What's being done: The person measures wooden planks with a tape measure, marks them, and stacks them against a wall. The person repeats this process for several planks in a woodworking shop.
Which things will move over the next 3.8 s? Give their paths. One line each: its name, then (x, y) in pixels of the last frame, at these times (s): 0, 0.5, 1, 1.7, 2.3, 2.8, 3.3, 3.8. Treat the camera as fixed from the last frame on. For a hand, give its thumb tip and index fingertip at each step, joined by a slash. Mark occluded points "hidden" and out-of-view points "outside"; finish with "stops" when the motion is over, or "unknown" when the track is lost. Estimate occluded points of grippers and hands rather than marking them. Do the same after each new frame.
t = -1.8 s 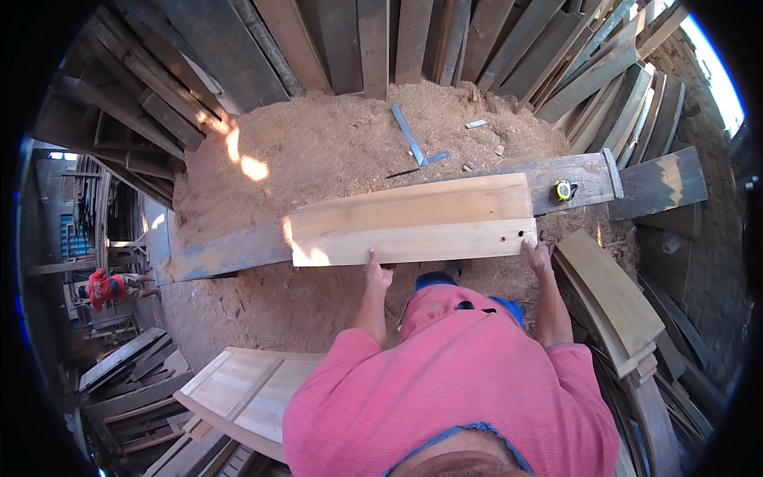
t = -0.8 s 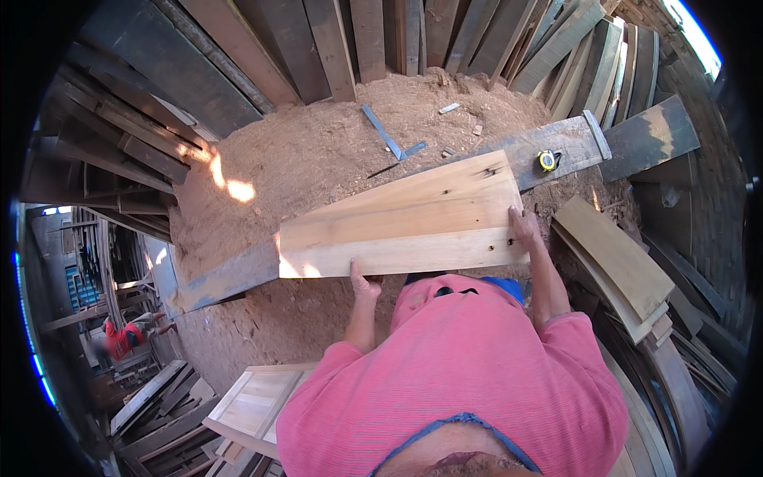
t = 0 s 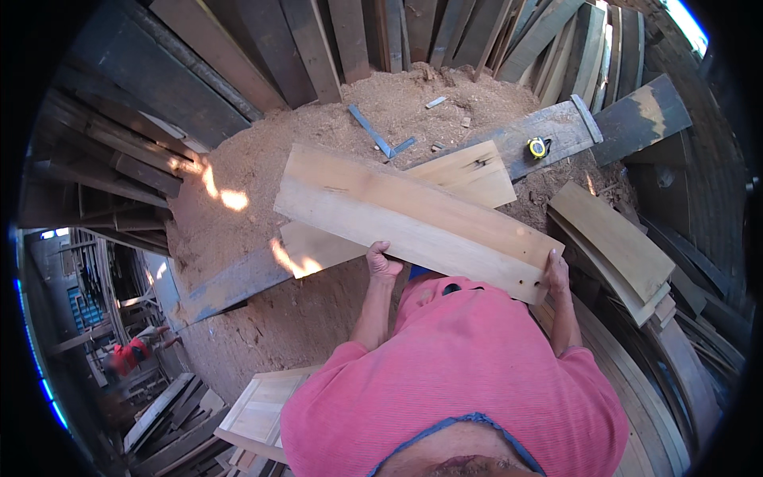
two-tone wooden plank with dark knot holes: (420, 223) (497, 173) (487, 199) (445, 221) (431, 237) (410, 212) stops
left hand: (386, 244)/(390, 229) (472, 217)/(487, 196) (461, 202)/(484, 201) (386, 212)/(403, 200) (360, 262)/(379, 249) (372, 243)/(398, 256) (382, 244)/(398, 250) (403, 245)/(410, 254)
right hand: (552, 250)/(545, 252) (552, 236)/(550, 218) (534, 238)/(538, 234) (554, 275)/(555, 283) (552, 220)/(553, 236) (525, 171)/(533, 170) (547, 160)/(561, 150) (527, 159)/(538, 138)

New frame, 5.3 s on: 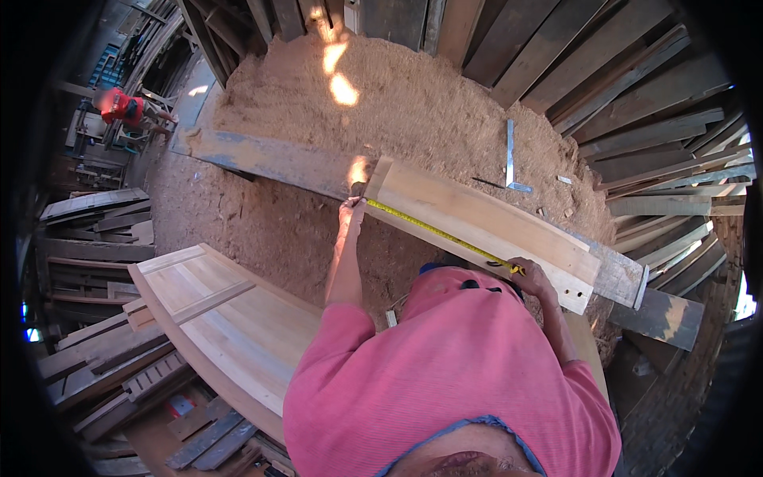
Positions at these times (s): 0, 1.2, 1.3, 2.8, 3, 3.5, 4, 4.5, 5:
two-tone wooden plank with dark knot holes: (486, 229) (485, 238) (486, 239) (539, 214) (539, 206) (538, 201) (511, 200) (501, 223) (500, 232)
yellow tape measure: (517, 271) (523, 260) (524, 260) (574, 277) (574, 268) (574, 266) (560, 261) (536, 271) (503, 258)
left hand: (365, 197)/(363, 197) (384, 227)/(377, 222) (386, 231)/(381, 228) (490, 245)/(490, 247) (496, 240)/(493, 249) (497, 232)/(494, 241) (452, 204)/(446, 190) (419, 214)/(419, 217) (490, 259)/(488, 264)
right hand: (511, 276)/(511, 262) (519, 263)/(520, 251) (520, 264)/(521, 252) (568, 283)/(585, 260) (569, 279)/(585, 260) (569, 275)/(582, 265) (554, 268)/(567, 258) (528, 280)/(542, 256) (495, 264)/(507, 241)

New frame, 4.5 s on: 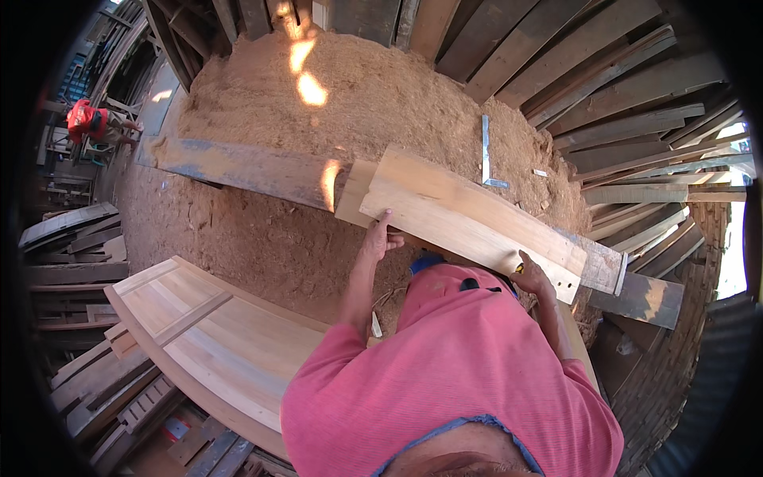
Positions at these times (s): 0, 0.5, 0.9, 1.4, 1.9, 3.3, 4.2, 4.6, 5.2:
yellow tape measure: (520, 270) (486, 260) (465, 257) (499, 255) (505, 251) (549, 268) stops
left hand: (398, 218)/(398, 220) (473, 260)/(470, 264) (448, 247)/(445, 246) (366, 187)/(363, 184) (364, 200)/(358, 194) (485, 267)/(480, 239) stops
right hand: (512, 277)/(523, 251) (478, 265)/(488, 240) (461, 264)/(463, 241) (495, 262)/(495, 247) (505, 259)/(504, 244) (547, 274)/(544, 259) stops

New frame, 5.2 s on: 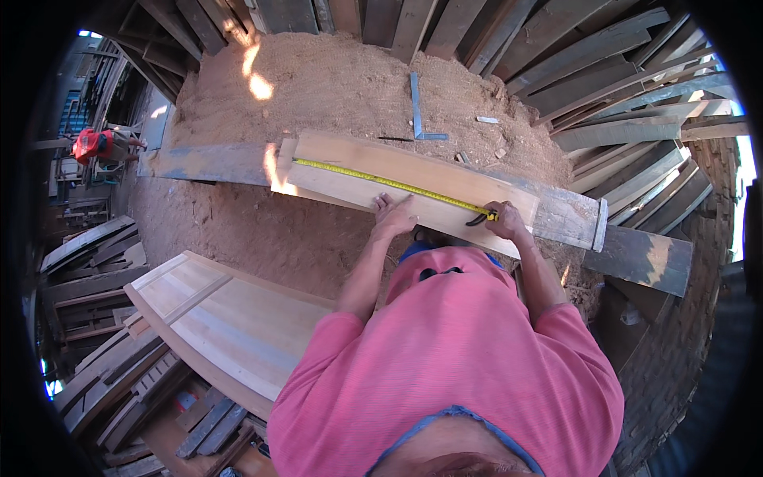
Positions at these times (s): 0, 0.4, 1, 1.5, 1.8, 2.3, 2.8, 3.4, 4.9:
yellow tape measure: (494, 215) (539, 239) (537, 239) (535, 238) (534, 238) (533, 234) (526, 228) stops
right hand: (490, 225)/(489, 209) (536, 244)/(536, 231) (537, 244)/(535, 232) (534, 244)/(531, 233) (530, 244)/(528, 232) (532, 241)/(527, 228) (524, 236)/(521, 222) stops

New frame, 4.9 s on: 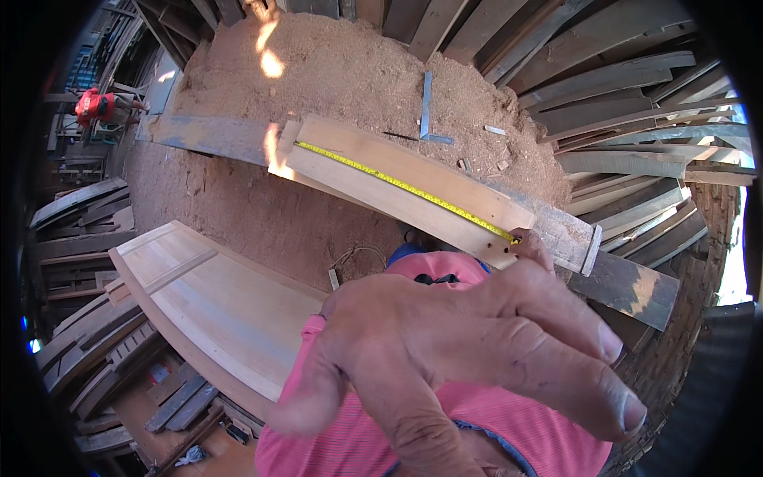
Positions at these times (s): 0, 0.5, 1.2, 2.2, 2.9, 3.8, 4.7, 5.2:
yellow tape measure: (515, 241) (515, 240) (515, 239) (516, 239) (517, 240) (474, 218) (463, 215) (461, 220)
left hand: outside outside (416, 230)/(414, 238) (425, 232)/(414, 201) (412, 211)/(399, 189) (338, 181)/(321, 163) (312, 155)/(308, 156) (314, 156)/(311, 153)
right hand: (512, 249)/(511, 234) (510, 249)/(510, 235) (509, 249)/(509, 235) (511, 249)/(510, 235) (512, 249)/(511, 236) (473, 226)/(470, 213) (461, 223)/(458, 211) (458, 225)/(455, 215)

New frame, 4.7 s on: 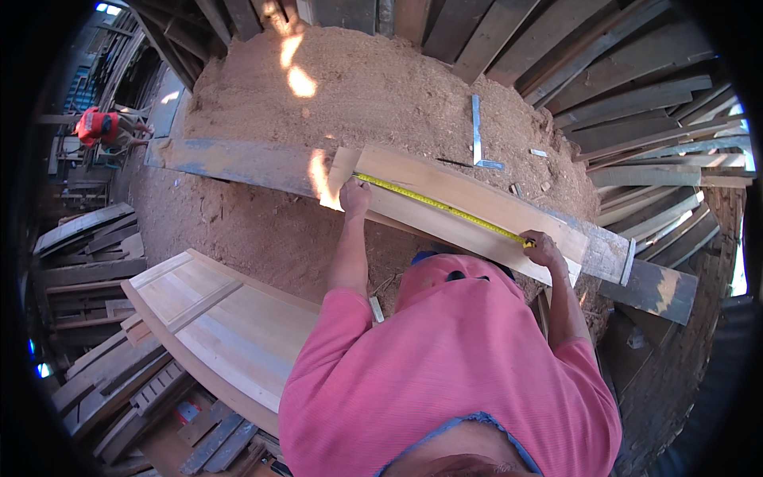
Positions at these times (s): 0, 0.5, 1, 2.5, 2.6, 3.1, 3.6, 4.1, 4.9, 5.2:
yellow tape measure: (529, 243) (525, 248) (500, 234) (549, 260) (550, 259) (543, 257) (542, 256) (542, 255) (592, 263) (590, 255)
left hand: (366, 185)/(361, 186) (366, 185)/(362, 182) (371, 187)/(366, 181) (389, 187)/(376, 183) (426, 204)/(416, 202) (480, 233)/(472, 233) (482, 232)/(474, 232) (503, 246)/(495, 244) (501, 251)/(494, 248) (479, 270)/(469, 274)
right hand: (527, 251)/(521, 239) (524, 253)/(519, 243) (497, 241)/(494, 230) (547, 266)/(546, 256) (546, 268)/(545, 256) (543, 268)/(543, 258) (540, 268)/(541, 258) (540, 268)/(542, 256) (590, 258)/(596, 253) (588, 244)/(596, 239)

